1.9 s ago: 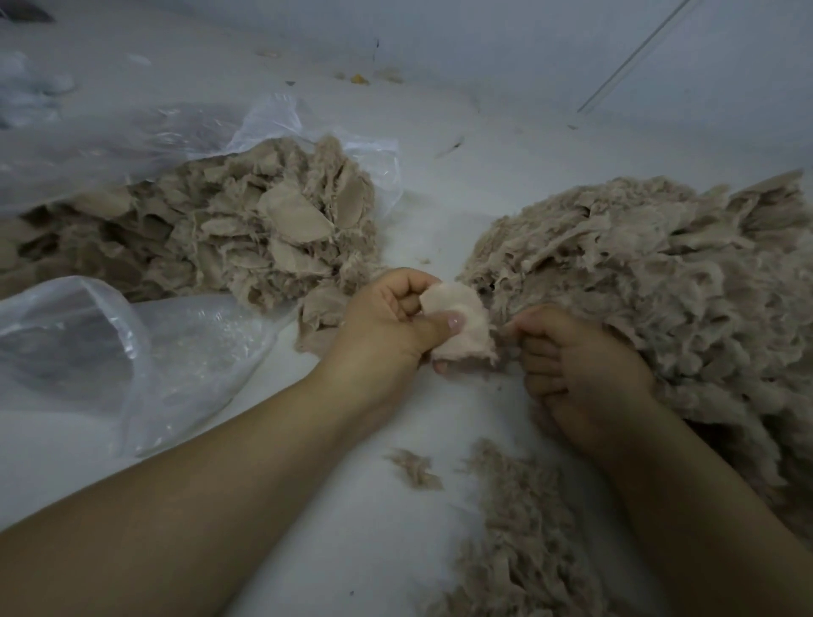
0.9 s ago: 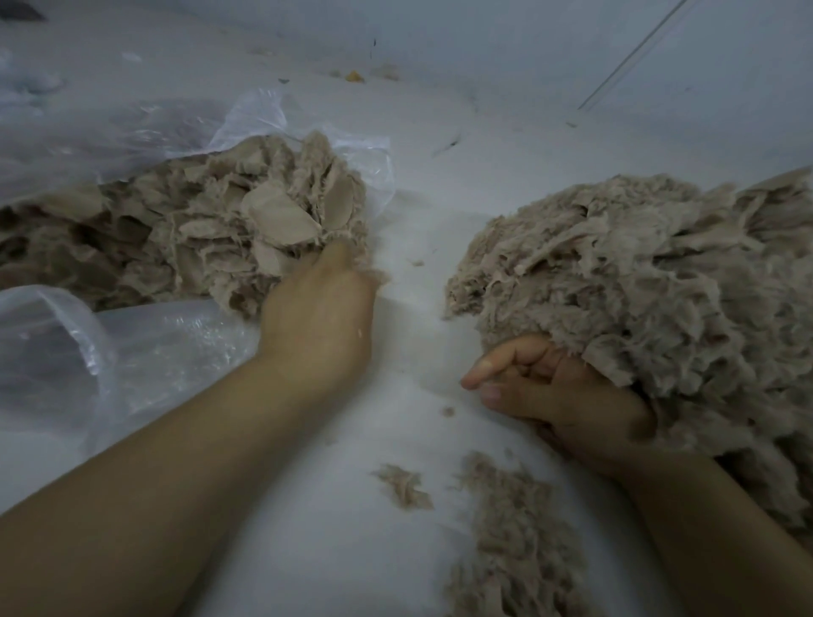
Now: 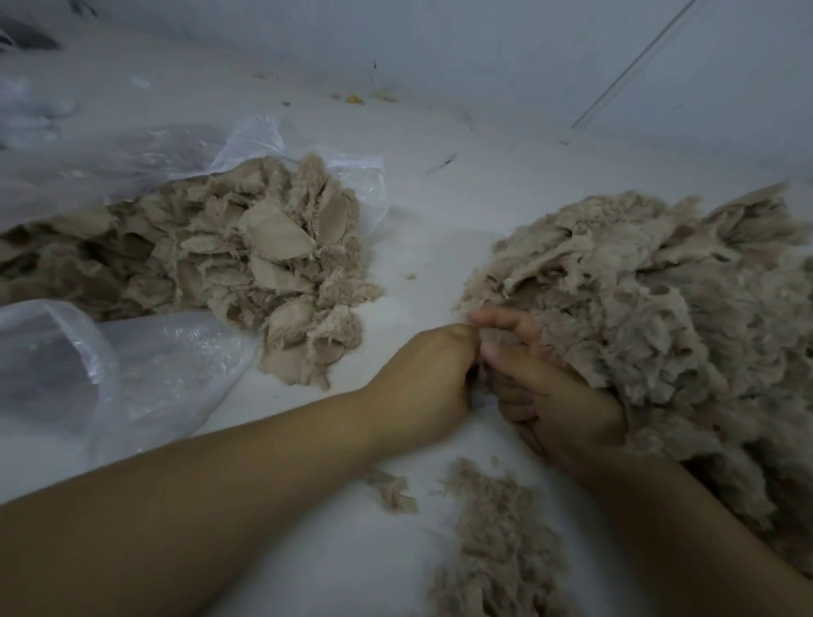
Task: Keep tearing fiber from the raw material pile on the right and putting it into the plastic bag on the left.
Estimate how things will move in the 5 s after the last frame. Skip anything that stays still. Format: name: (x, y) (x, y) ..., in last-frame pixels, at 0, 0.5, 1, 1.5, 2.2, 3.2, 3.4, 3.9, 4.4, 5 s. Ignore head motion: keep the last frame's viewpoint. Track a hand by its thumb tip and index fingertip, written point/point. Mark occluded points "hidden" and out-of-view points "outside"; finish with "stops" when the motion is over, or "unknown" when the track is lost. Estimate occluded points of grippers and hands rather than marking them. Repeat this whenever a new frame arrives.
beige fiber piece: hidden (470, 357) (473, 375) (478, 362) (485, 344) (459, 342) (457, 339) (457, 343) (459, 318) (399, 282)
left hand: (456, 378)/(469, 377) (451, 383)/(466, 382) (452, 400)/(469, 399) (510, 314)/(497, 266) (457, 387)/(441, 398) (438, 304)/(409, 360) (449, 301)/(444, 347) (447, 307)/(446, 332) (443, 308)/(445, 332) (374, 262)/(382, 274)
right hand: (485, 344)/(470, 322) (485, 324)/(503, 349) (497, 314)/(518, 364) (522, 301)/(502, 351) (546, 299)/(490, 281) (506, 317)/(483, 342) (485, 344)/(466, 337) (485, 335)/(498, 356) (481, 337)/(493, 362) (501, 323)/(470, 285)

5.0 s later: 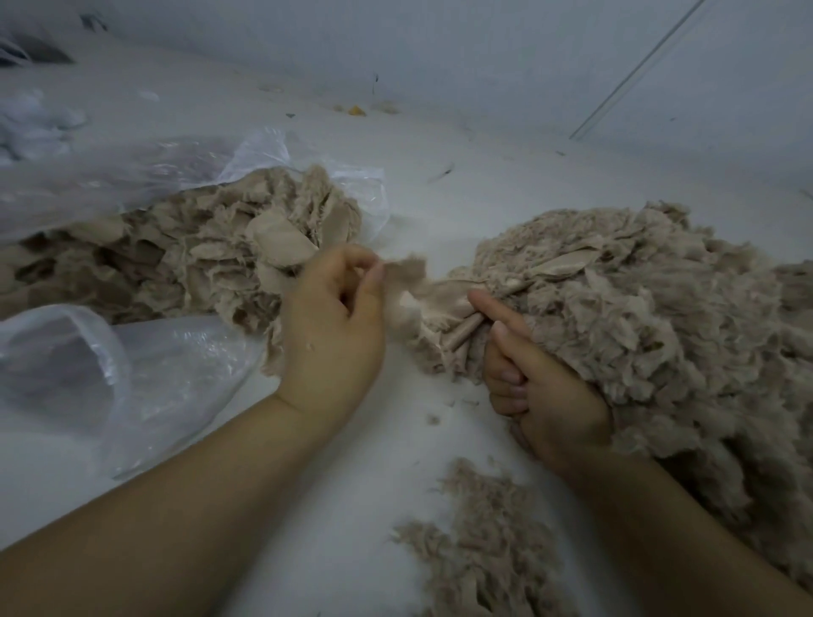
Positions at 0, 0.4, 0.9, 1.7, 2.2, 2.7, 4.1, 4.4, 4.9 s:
large bundle of beige fiber: (645, 331) (649, 330) (643, 327) (633, 327) (640, 329) (640, 334) (626, 330) stops
beige fiber piece: (399, 286) (315, 319) (315, 319) hidden hidden hidden hidden hidden hidden
beige fiber piece: (447, 303) (450, 302) (455, 340) (319, 316) (319, 316) (319, 316) hidden hidden hidden
beige fiber piece: hidden hidden hidden (452, 331) (460, 333) (451, 343) (302, 318) stops
beige fiber piece: hidden hidden hidden hidden hidden hidden hidden (461, 334) (476, 352)
left hand: (375, 268)/(383, 279) (459, 296)/(436, 277) (444, 308)/(452, 335) (465, 311)/(441, 362) (433, 305)/(400, 357) (477, 336)/(437, 330) (447, 342)/(448, 353) (445, 321)/(450, 324) (462, 333)/(472, 346)
right hand: (496, 326)/(467, 290) (486, 319)/(462, 293) (485, 328)/(481, 350) (452, 348)/(442, 364) (481, 332)/(475, 354) (469, 356)/(462, 376) (474, 328)/(469, 351) (484, 322)/(456, 321) (482, 334)/(462, 349)

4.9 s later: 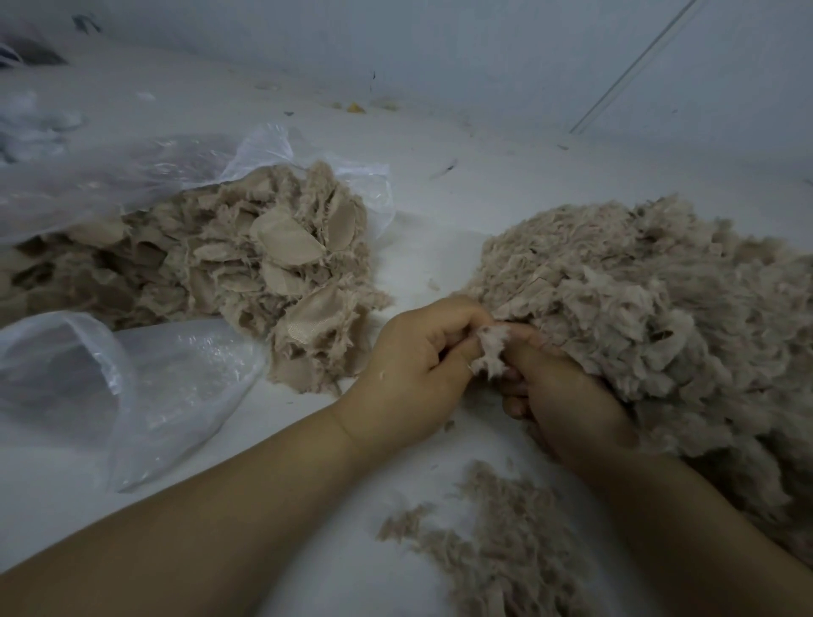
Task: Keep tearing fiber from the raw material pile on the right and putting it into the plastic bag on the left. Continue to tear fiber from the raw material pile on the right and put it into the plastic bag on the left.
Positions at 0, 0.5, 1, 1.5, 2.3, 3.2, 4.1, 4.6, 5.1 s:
beige fiber piece: (490, 351) (446, 351) (461, 373) (470, 360) (448, 314) (317, 319) hidden hidden hidden
beige fiber piece: hidden hidden hidden hidden hidden hidden (460, 345) (486, 389) (452, 369)
left hand: (479, 332)/(489, 345) (441, 350)/(449, 348) (449, 319)/(463, 340) (504, 413)/(450, 432) (430, 309)/(431, 326) (464, 328)/(471, 321) (452, 342)/(441, 347) (478, 385)/(455, 414) (442, 315)/(442, 367)
right hand: (496, 333)/(476, 349) (495, 327)/(462, 330) (466, 367)/(479, 372) (482, 335)/(460, 356) (474, 355)/(478, 374) (477, 339)/(480, 298) (468, 340)/(451, 334) (471, 348)/(474, 331) (465, 356)/(477, 373)

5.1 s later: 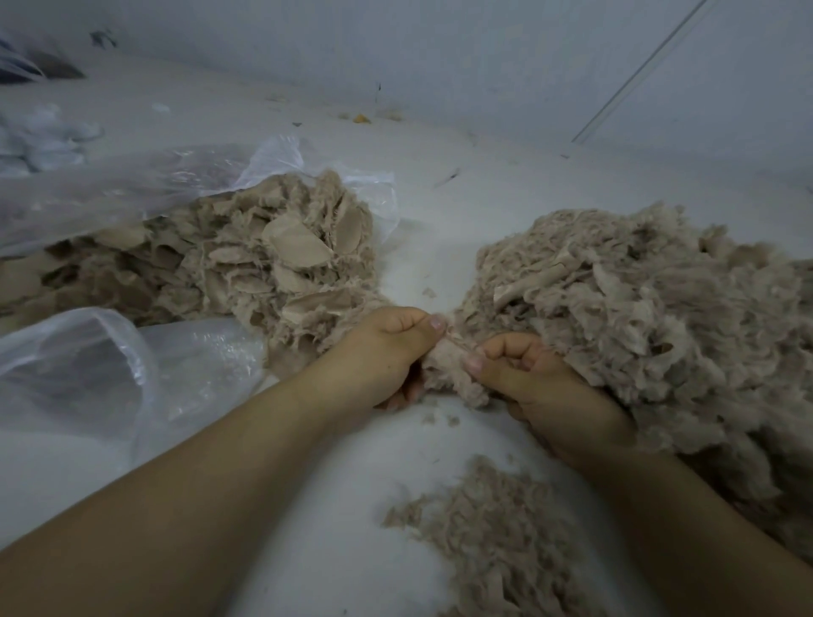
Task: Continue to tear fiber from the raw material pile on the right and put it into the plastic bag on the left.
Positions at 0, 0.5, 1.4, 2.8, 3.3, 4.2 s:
beige fiber piece: (455, 368) (466, 379) (472, 364) (415, 295) (347, 317) (347, 317)
beige fiber piece: hidden hidden hidden hidden (465, 339) (475, 353)
left hand: (445, 315)/(444, 364) (464, 330)/(453, 367) (460, 343)/(432, 372) (391, 285)/(382, 313) (442, 334)/(449, 302) (465, 335)/(462, 348)
right hand: (467, 355)/(478, 371) (462, 353)/(483, 392) (485, 348)/(460, 367) (489, 338)/(477, 365) (490, 330)/(465, 310) (497, 318)/(518, 343)

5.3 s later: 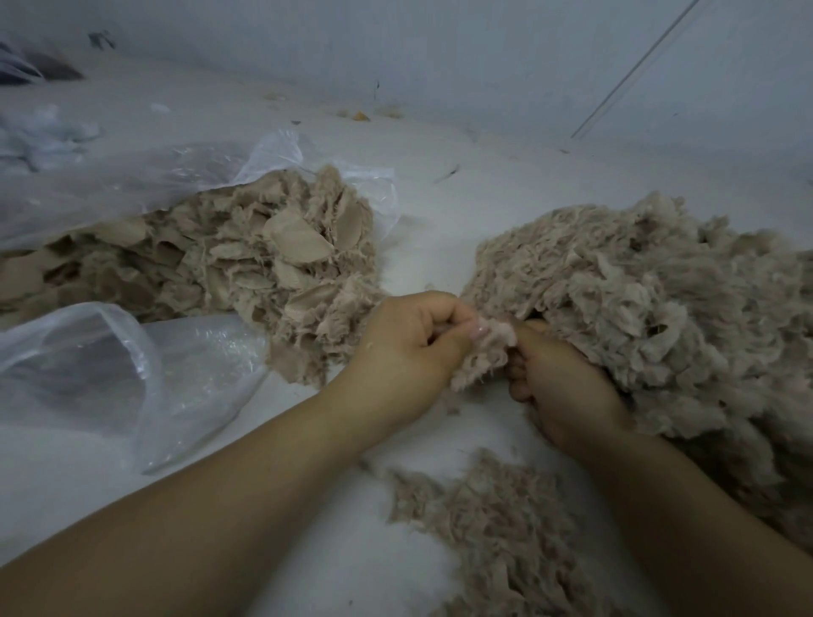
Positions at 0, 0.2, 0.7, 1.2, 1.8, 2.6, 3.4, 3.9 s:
beige fiber piece: (483, 350) (469, 340) (438, 331) (449, 339) (450, 333) (466, 386) (467, 353) (473, 368)
left hand: (475, 319)/(474, 345) (450, 303)/(455, 332) (410, 280)/(411, 310) (448, 319)/(446, 333) (434, 299)/(437, 330) (475, 326)/(457, 361) (506, 390)/(455, 399) (462, 300)/(457, 353)
right hand: (494, 315)/(487, 356) (493, 324)/(502, 346) (480, 342)/(493, 352) (476, 344)/(486, 318) (473, 341)/(504, 324) (462, 350)/(474, 393) (475, 337)/(470, 369) (477, 337)/(466, 368)

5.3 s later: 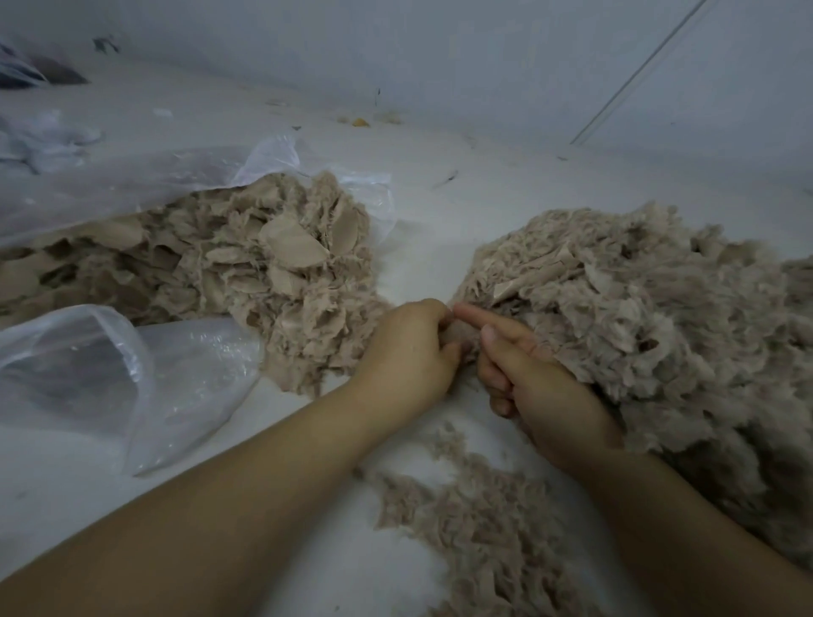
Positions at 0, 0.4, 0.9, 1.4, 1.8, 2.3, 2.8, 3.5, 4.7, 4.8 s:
beige fiber piece: (460, 335) (464, 315) (472, 379) (451, 364) (449, 387) (468, 381) (451, 363) (440, 330) (319, 317) (319, 317)
left hand: (459, 335)/(450, 337) (449, 313)/(448, 335) (427, 356)/(463, 359) (439, 318)/(431, 338) (472, 334)/(477, 344) (497, 359)/(435, 396) (462, 357)/(448, 368) (443, 312)/(416, 336) (440, 294)/(429, 334) (429, 289)/(423, 333)
right hand: (483, 326)/(454, 304) (492, 318)/(490, 344) (474, 328)/(473, 376) (467, 346)/(445, 357) (457, 358)/(451, 378) (470, 342)/(459, 365) (494, 319)/(491, 362) (463, 347)/(467, 389) (475, 333)/(456, 344) (470, 341)/(454, 351)

